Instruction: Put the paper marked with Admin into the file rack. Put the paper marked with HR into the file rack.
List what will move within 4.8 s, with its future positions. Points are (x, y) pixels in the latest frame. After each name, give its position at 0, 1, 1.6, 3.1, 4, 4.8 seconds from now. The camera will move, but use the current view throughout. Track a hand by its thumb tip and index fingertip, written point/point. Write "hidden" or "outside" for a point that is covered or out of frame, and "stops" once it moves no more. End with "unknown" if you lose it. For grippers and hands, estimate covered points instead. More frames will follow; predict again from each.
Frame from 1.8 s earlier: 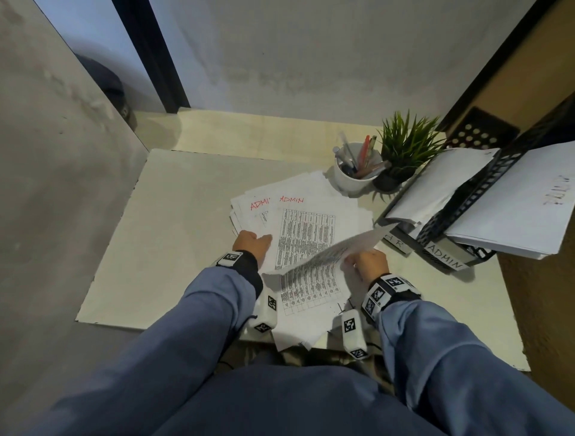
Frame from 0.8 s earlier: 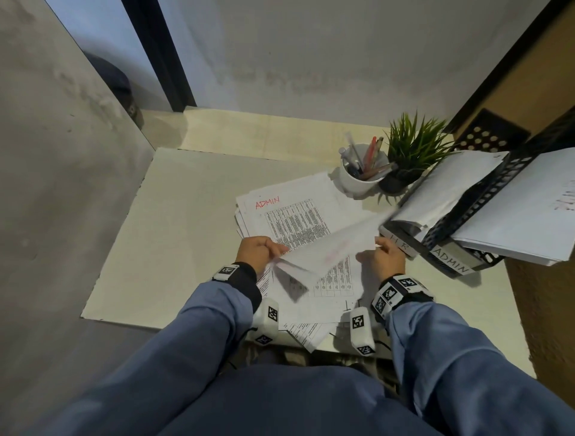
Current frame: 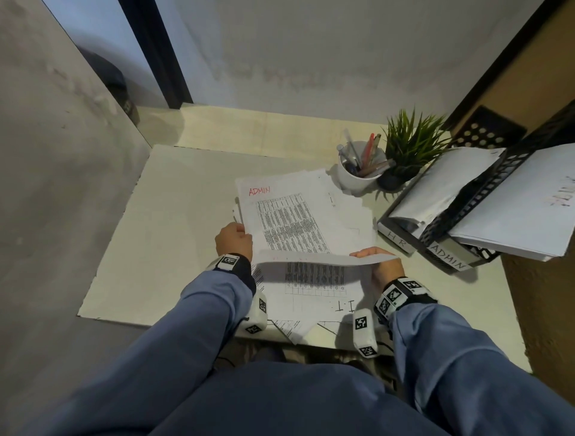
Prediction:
sheets marked ADMIN in red: (316, 263) (314, 250) (327, 172) outside (536, 186) (530, 199)
sheets marked 22 H.R: hidden (310, 249) (310, 249) (310, 249) (310, 249) (309, 274)
left hand: (245, 236)/(244, 229) (266, 239)/(273, 238) (287, 195)/(275, 180) (520, 219)/(529, 195) (498, 229)/(496, 223) (274, 255)/(266, 242)
right hand: (363, 263)/(355, 259) (359, 243)/(360, 234) (360, 201)/(369, 185) outside (566, 220)/(568, 204) (346, 266)/(364, 259)

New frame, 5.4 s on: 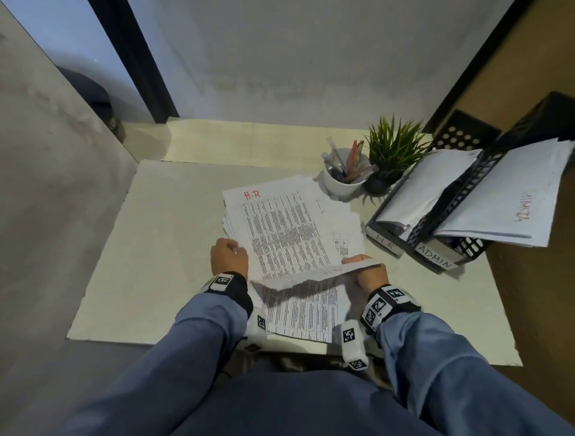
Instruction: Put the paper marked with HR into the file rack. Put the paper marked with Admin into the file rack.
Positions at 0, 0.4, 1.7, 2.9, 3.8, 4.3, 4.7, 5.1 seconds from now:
sheets marked 22 H.R: (310, 280) (309, 289) (323, 237) (427, 151) (449, 155) (426, 189) stops
sheets marked ADMIN in black: hidden hidden hidden (374, 266) (374, 266) (374, 266) (374, 266) (323, 270)
left hand: (240, 250)/(240, 246) (257, 251)/(239, 250) (295, 224)/(294, 212) (398, 131)/(396, 131) (426, 182)/(425, 165) (327, 206)/(322, 205) (273, 254)/(254, 245) (276, 262)/(268, 265)
right hand: (351, 271)/(345, 266) (347, 274)/(341, 267) (363, 217)/(365, 206) (402, 209)/(407, 204) (441, 185)/(444, 161) (405, 187)/(414, 167) (346, 271)/(355, 267) (348, 267)/(354, 266)

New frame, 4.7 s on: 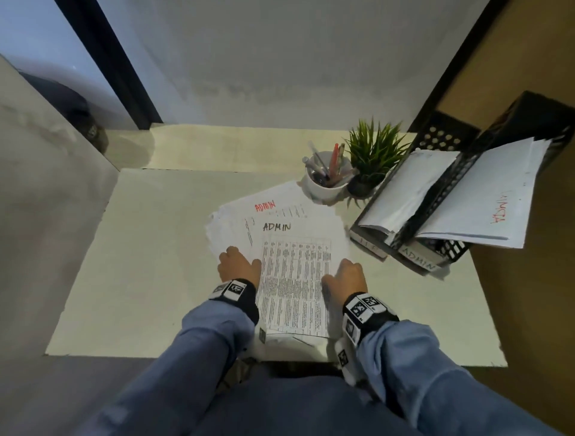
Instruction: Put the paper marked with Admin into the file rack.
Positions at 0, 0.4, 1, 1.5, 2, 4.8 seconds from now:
sheets marked ADMIN in black: (295, 279) (294, 281) (295, 274) (295, 274) (294, 294) (297, 277)
left hand: (256, 261)/(237, 253) (259, 269)/(250, 273) (237, 268)/(235, 265) (233, 274)/(244, 261) (245, 263)/(234, 266) (237, 260)/(237, 252)
right hand: (329, 276)/(338, 272) (331, 273)/(337, 272) (347, 276)/(346, 266) (334, 272)/(330, 263) (335, 281)/(329, 277) (349, 270)/(357, 262)

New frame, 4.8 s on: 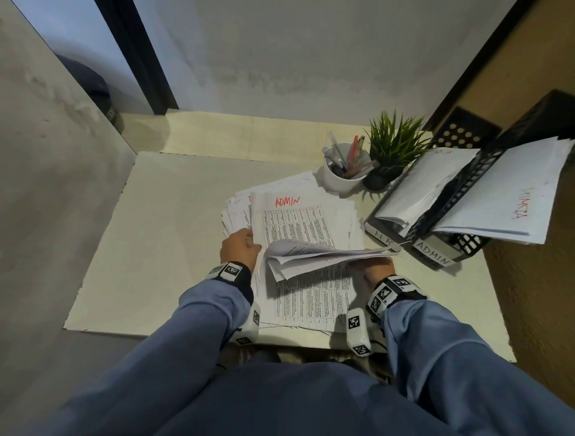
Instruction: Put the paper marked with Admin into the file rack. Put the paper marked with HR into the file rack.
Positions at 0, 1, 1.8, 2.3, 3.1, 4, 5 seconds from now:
sheets marked ADMIN in black: (313, 265) (316, 211) (318, 220) (488, 155) (528, 169) (517, 191) (517, 191)
sheets marked HR: hidden (321, 291) (321, 291) (321, 291) (321, 291) (321, 291) (311, 249)
left hand: (255, 245)/(255, 238) (289, 206)/(282, 200) (291, 219)/(290, 221) (457, 151)/(486, 168) (491, 210)/(490, 196) (336, 218)/(331, 211) (277, 239)/(270, 241)
right hand: (364, 261)/(372, 254) (348, 222)/(351, 207) (347, 231)/(347, 227) (528, 200)/(569, 209) (543, 204)/(547, 194) (426, 197)/(417, 188) (345, 241)/(350, 247)

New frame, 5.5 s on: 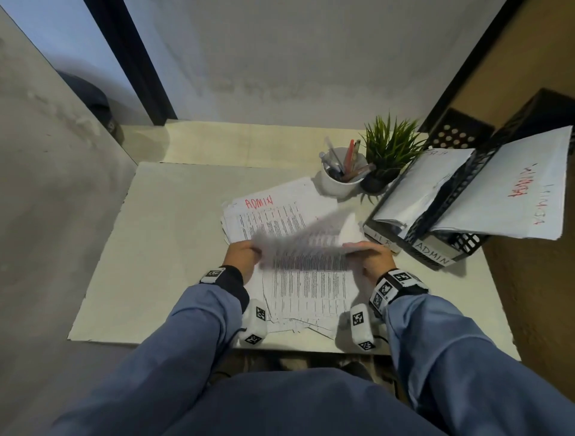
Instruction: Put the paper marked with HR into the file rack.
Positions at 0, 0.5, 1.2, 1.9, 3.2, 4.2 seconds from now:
sheets marked HR: (305, 256) (300, 267) (318, 184) (393, 137) (492, 111) (436, 152)
left hand: (260, 261)/(266, 255) (234, 253)/(233, 246) (281, 196)/(282, 193) (350, 130)/(350, 140) (452, 125)/(442, 130) (404, 175)/(405, 167)
right hand: (352, 253)/(347, 247) (345, 262)/(340, 258) (353, 196)/(354, 183) (407, 188)/(432, 185) (459, 151)/(462, 138) (414, 177)/(436, 162)

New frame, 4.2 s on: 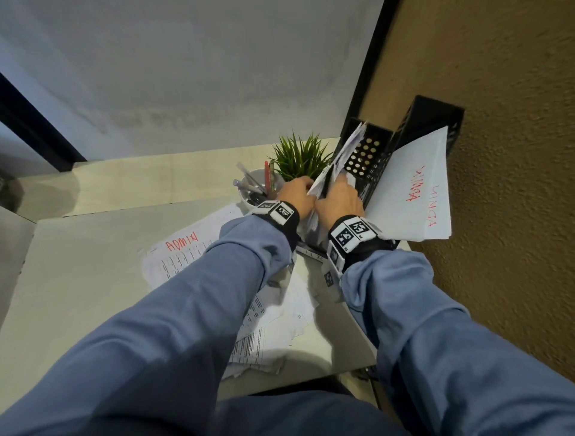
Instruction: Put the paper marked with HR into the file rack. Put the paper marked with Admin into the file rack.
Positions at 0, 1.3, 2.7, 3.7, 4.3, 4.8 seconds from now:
sheets marked HR: (337, 166) (313, 204) stops
sheets marked ADMIN in red: (189, 253) (197, 299) (221, 308) (213, 318) (158, 258) (228, 232)
left hand: (314, 193)/(315, 184) (167, 299)/(174, 294) (184, 317)/(190, 309) (178, 314)/(180, 308) (165, 249)/(156, 238) (222, 239)/(215, 264)
right hand: (319, 195)/(339, 176) (256, 294)/(260, 275) (287, 271)/(280, 264) (285, 282)/(276, 281) (245, 231)/(239, 219) (300, 223)/(293, 210)

